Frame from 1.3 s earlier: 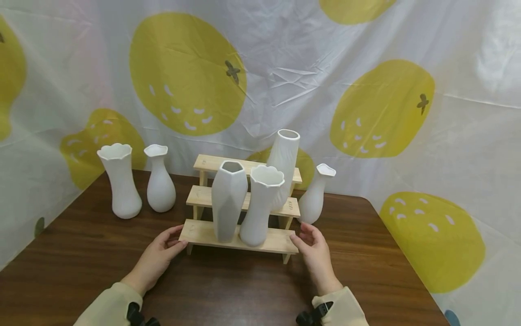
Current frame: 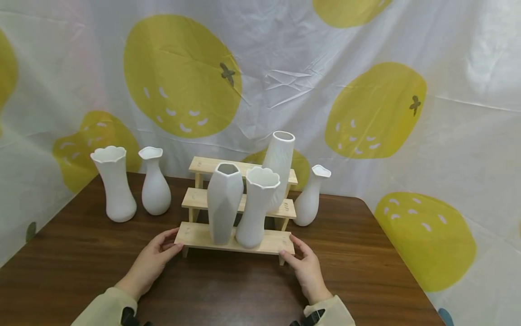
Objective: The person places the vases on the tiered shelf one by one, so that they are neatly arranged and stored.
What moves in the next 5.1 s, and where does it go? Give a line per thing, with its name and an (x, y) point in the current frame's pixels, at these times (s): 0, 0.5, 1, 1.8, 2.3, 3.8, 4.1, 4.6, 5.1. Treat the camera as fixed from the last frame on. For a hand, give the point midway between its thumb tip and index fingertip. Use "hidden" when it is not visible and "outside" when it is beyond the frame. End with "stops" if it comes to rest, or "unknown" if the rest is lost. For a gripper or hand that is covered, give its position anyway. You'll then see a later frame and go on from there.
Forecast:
white vase with wide scalloped rim: (116, 185) (116, 185) (116, 185) (116, 183) (116, 183) (120, 199) (126, 200) (142, 194) (158, 181)
left hand: (190, 230) (180, 224) (144, 206) (123, 184) (130, 179) (130, 193) (137, 194) (153, 188) (169, 176)

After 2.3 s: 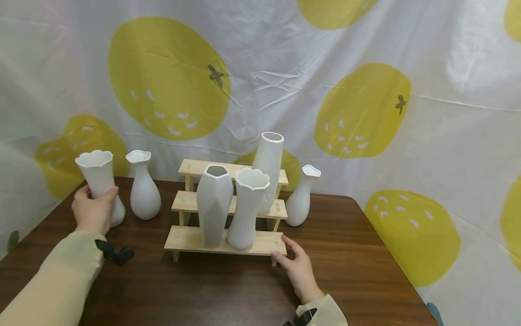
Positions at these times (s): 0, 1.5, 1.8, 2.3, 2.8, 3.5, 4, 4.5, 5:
white vase with wide scalloped rim: (103, 188) (107, 205) (113, 205) (130, 199) (146, 184) (160, 169) (174, 164) (187, 162) (194, 162)
left hand: (117, 183) (118, 198) (125, 199) (142, 192) (158, 179) (173, 165) (184, 158) (197, 159) (204, 158)

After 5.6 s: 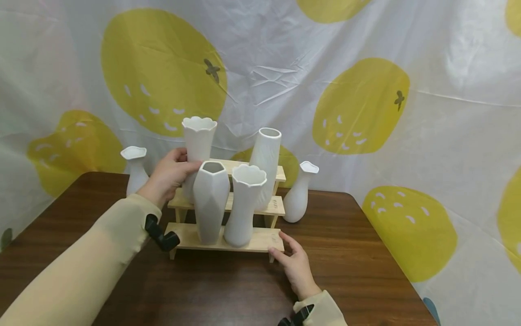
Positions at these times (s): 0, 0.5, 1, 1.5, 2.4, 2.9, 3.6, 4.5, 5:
left hand: (205, 157) (206, 158) (205, 157) (191, 162) (141, 179) (143, 178) (150, 181) (153, 182) (150, 173)

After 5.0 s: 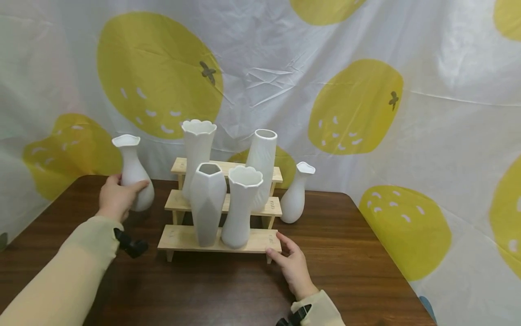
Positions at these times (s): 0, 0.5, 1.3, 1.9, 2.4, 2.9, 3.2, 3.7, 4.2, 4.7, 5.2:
white bulbous narrow-necked vase: (134, 173) (131, 152) (156, 129) (175, 126) (181, 123) (186, 120) stops
left hand: (147, 175) (143, 156) (168, 136) (186, 133) (190, 134) (194, 134) (195, 134) (180, 132) (162, 163) (166, 209) (172, 227)

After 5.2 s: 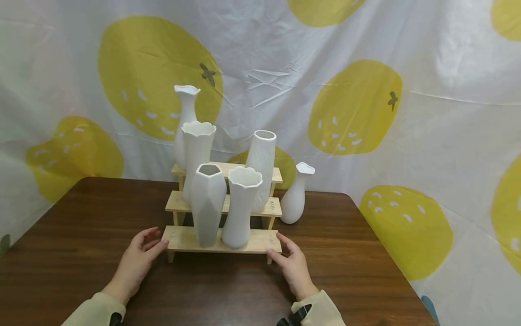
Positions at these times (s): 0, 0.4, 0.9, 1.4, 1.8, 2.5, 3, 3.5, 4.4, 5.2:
white bulbous narrow-necked vase: (296, 195) (296, 195) (296, 195) (296, 195) (296, 195) (295, 194) (296, 193) (296, 192) (304, 190) (312, 167)
right hand: (275, 235) (275, 236) (277, 235) (291, 224) (299, 212) (300, 195) (294, 193) (294, 194) (301, 191) (309, 169)

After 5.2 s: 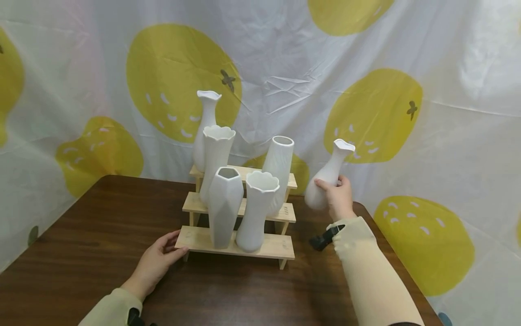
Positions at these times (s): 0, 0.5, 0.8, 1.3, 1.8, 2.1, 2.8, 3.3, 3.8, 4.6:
white bulbous narrow-necked vase: (328, 174) (325, 156) (317, 148) (305, 142) (297, 142) stops
right hand: (323, 176) (320, 159) (313, 152) (302, 148) (295, 149) (294, 149) (293, 150) (293, 150) (293, 150) (298, 157)

